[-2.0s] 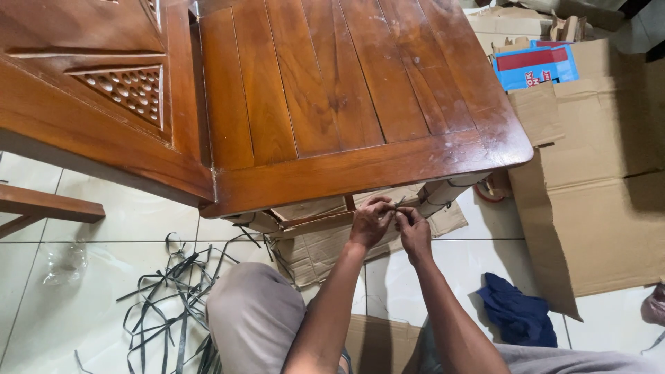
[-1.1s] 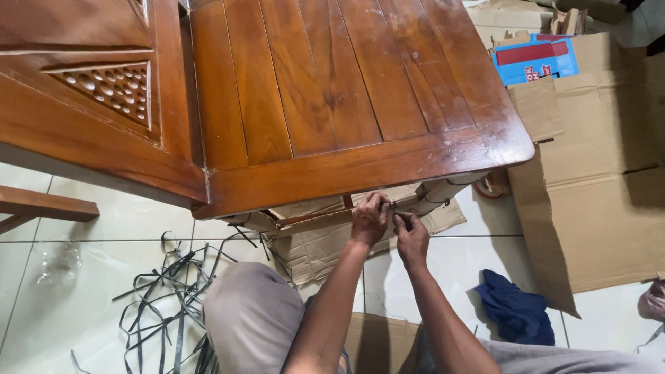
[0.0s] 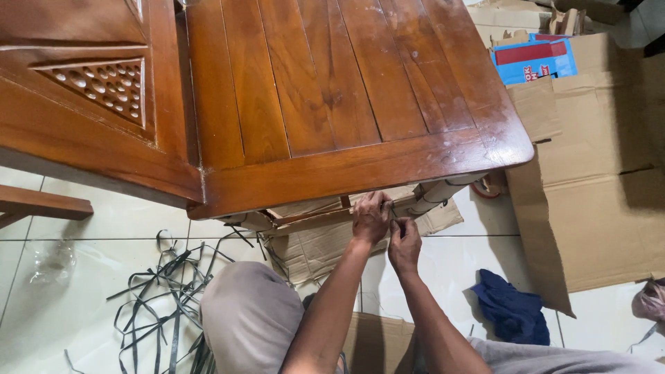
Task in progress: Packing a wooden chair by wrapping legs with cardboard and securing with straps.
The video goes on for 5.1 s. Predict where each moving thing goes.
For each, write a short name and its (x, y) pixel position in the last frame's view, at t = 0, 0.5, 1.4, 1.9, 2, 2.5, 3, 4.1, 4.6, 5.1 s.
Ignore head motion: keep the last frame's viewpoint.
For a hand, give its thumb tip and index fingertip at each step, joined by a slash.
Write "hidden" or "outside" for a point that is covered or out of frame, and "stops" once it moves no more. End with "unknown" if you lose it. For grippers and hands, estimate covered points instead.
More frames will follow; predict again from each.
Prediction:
short black plastic strap: (393, 213) (391, 212) (396, 211) (397, 205) (398, 205) (393, 195) (393, 195) (393, 195) hidden hidden
left hand: (391, 203)/(387, 204) (390, 202)/(387, 203) (392, 203)/(388, 202) (390, 204)/(389, 204) (390, 210)/(389, 203) (372, 237)/(371, 237) (305, 277)/(307, 274) (243, 323)/(246, 320) (216, 343)/(219, 338) (188, 364)/(189, 361)
right hand: (392, 220)/(395, 222) (392, 226)/(392, 224) (381, 258)/(383, 261) (381, 270)/(379, 272) (379, 271)/(378, 273) (363, 269)/(363, 267) (313, 286)/(316, 281) (259, 296)/(263, 292) (247, 313)/(250, 307) (224, 360)/(228, 353)

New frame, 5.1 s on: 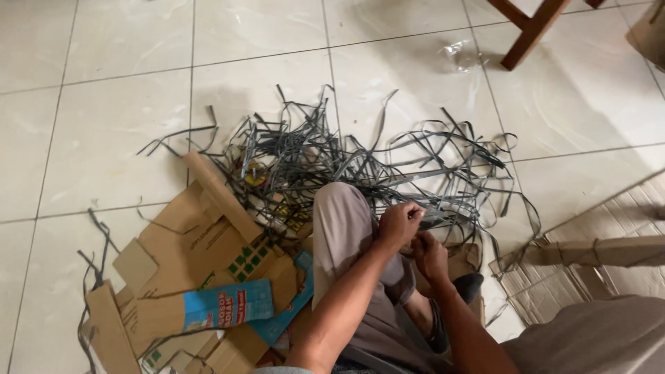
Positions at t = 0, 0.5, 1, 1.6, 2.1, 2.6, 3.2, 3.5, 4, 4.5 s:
black plastic strap: hidden hidden hidden hidden hidden hidden (431, 228) (468, 233) (483, 236) (464, 227)
tangled bunch of black straps: (338, 171) (338, 171) (338, 171) (319, 160) (314, 154) (352, 164) (368, 178) (369, 177) (370, 168) (364, 160)
left hand: (420, 215)/(420, 213) (379, 184)/(382, 180) (291, 170)/(267, 150) (285, 163)/(276, 164) (250, 123)/(247, 124) (361, 167)/(367, 161) (406, 236)/(403, 231) (395, 224)/(395, 221) (387, 173)/(387, 172) (452, 230)/(461, 227)
right hand: (415, 239)/(416, 238) (398, 240)/(398, 239) (400, 256)/(403, 253) (417, 264)/(420, 262) (417, 255)/(420, 252) (417, 234)/(419, 235) (472, 224)/(456, 220) (490, 236)/(482, 228) (501, 244)/(490, 233) (479, 230)/(471, 219)

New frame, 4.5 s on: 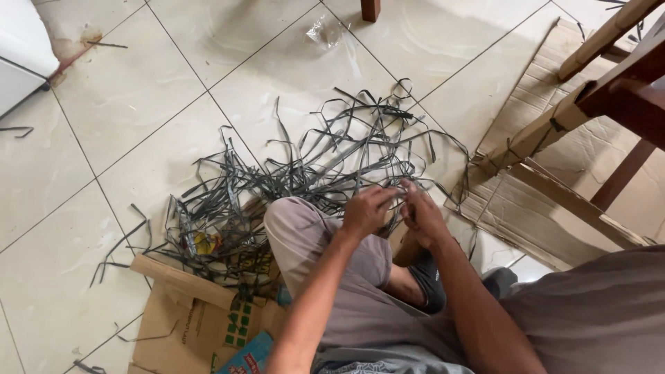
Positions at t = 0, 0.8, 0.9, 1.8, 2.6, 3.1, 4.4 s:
black plastic strap: (400, 192) (473, 192) (465, 201) (451, 200) (504, 220) (545, 243) (568, 215)
tangled bunch of black straps: (281, 185) (291, 178) (293, 178) (303, 175) stops
left hand: (392, 201)/(397, 194) (326, 178)/(328, 178) (337, 175)/(323, 175) (426, 197)/(422, 203) (486, 206)/(485, 199) (572, 207)/(579, 185) (554, 213)/(566, 196)
right hand: (413, 188)/(403, 181) (469, 180)/(467, 183) (463, 191)/(459, 193) (466, 196)/(467, 197) (530, 229)/(520, 222) (576, 243)/(547, 238) (599, 208)/(585, 223)

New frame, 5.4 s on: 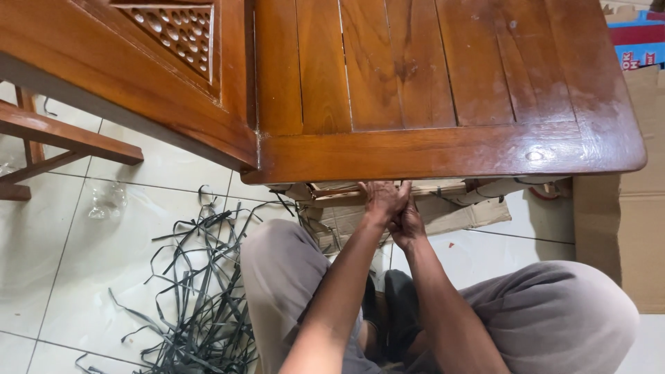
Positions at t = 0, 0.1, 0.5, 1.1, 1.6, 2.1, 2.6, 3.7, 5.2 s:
black plastic strap: (401, 190) (402, 190) (399, 197) (396, 195) (394, 205) (393, 202) (397, 204) (397, 207) (398, 199)
left hand: (406, 183)/(395, 176) (407, 184)/(398, 177) (408, 180)/(394, 178) (400, 186)/(395, 184) (396, 206)/(397, 202) (396, 207)/(397, 203) (395, 209)/(394, 197) (393, 201)/(392, 198) (400, 204)/(399, 195)
right hand: (405, 187)/(403, 207) (408, 185)/(404, 206) (404, 189)/(405, 206) (395, 210)/(397, 216) (400, 212)/(397, 213) (400, 211)/(404, 202) (410, 208)/(408, 211) (394, 209)/(398, 208) (401, 201)/(407, 200)

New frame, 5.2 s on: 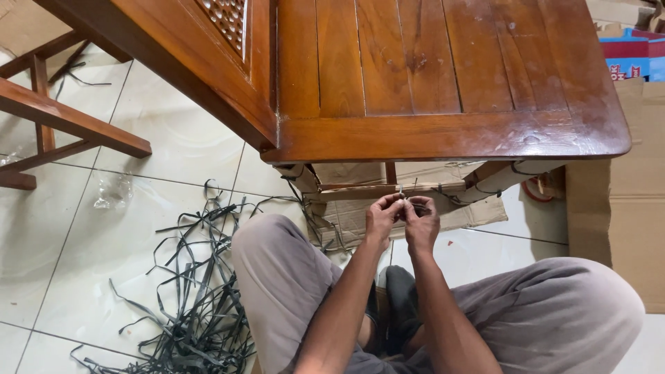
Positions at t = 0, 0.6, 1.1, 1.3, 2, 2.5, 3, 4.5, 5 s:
left hand: (404, 203)/(403, 194) (401, 204)/(401, 202) (393, 175)/(392, 175) (396, 174)/(395, 174) (403, 178)/(399, 187) (398, 179)/(400, 189) (398, 190)/(385, 161) (401, 193)/(401, 189) (402, 192)/(400, 189)
right hand: (406, 199)/(411, 198) (411, 199)/(408, 200) (410, 209)/(408, 214) (411, 210)/(410, 216) (429, 190)/(417, 202) (430, 194)/(426, 205) (424, 195)/(418, 205) (406, 213)/(401, 198) (403, 194)/(399, 191)

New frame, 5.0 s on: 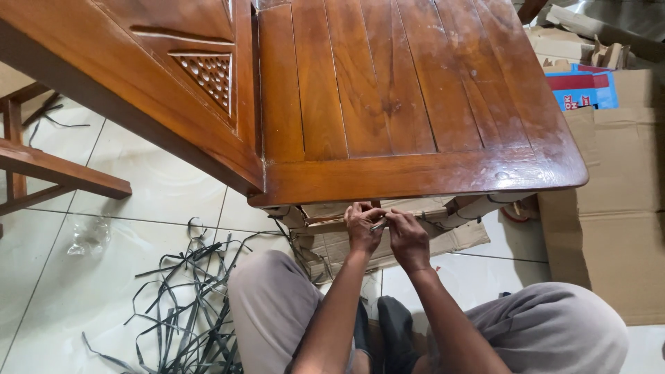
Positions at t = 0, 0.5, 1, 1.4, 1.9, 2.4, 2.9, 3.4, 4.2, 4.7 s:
left hand: (389, 216)/(388, 214) (390, 219)/(389, 216) (387, 219)/(387, 216) (387, 219)/(388, 215) (383, 210)/(386, 209) (386, 205)/(383, 201) (385, 205)/(384, 203) (378, 198)/(378, 189) (335, 268)/(338, 261) (328, 268)/(324, 268)
right hand: (390, 220)/(386, 217) (393, 217)/(392, 217) (391, 218)/(390, 217) (392, 217)/(390, 217) (397, 225)/(397, 226) (397, 227)/(397, 230) (396, 235)/(392, 230) (387, 254)/(386, 250) (356, 275)/(347, 273) (357, 270)/(350, 268)

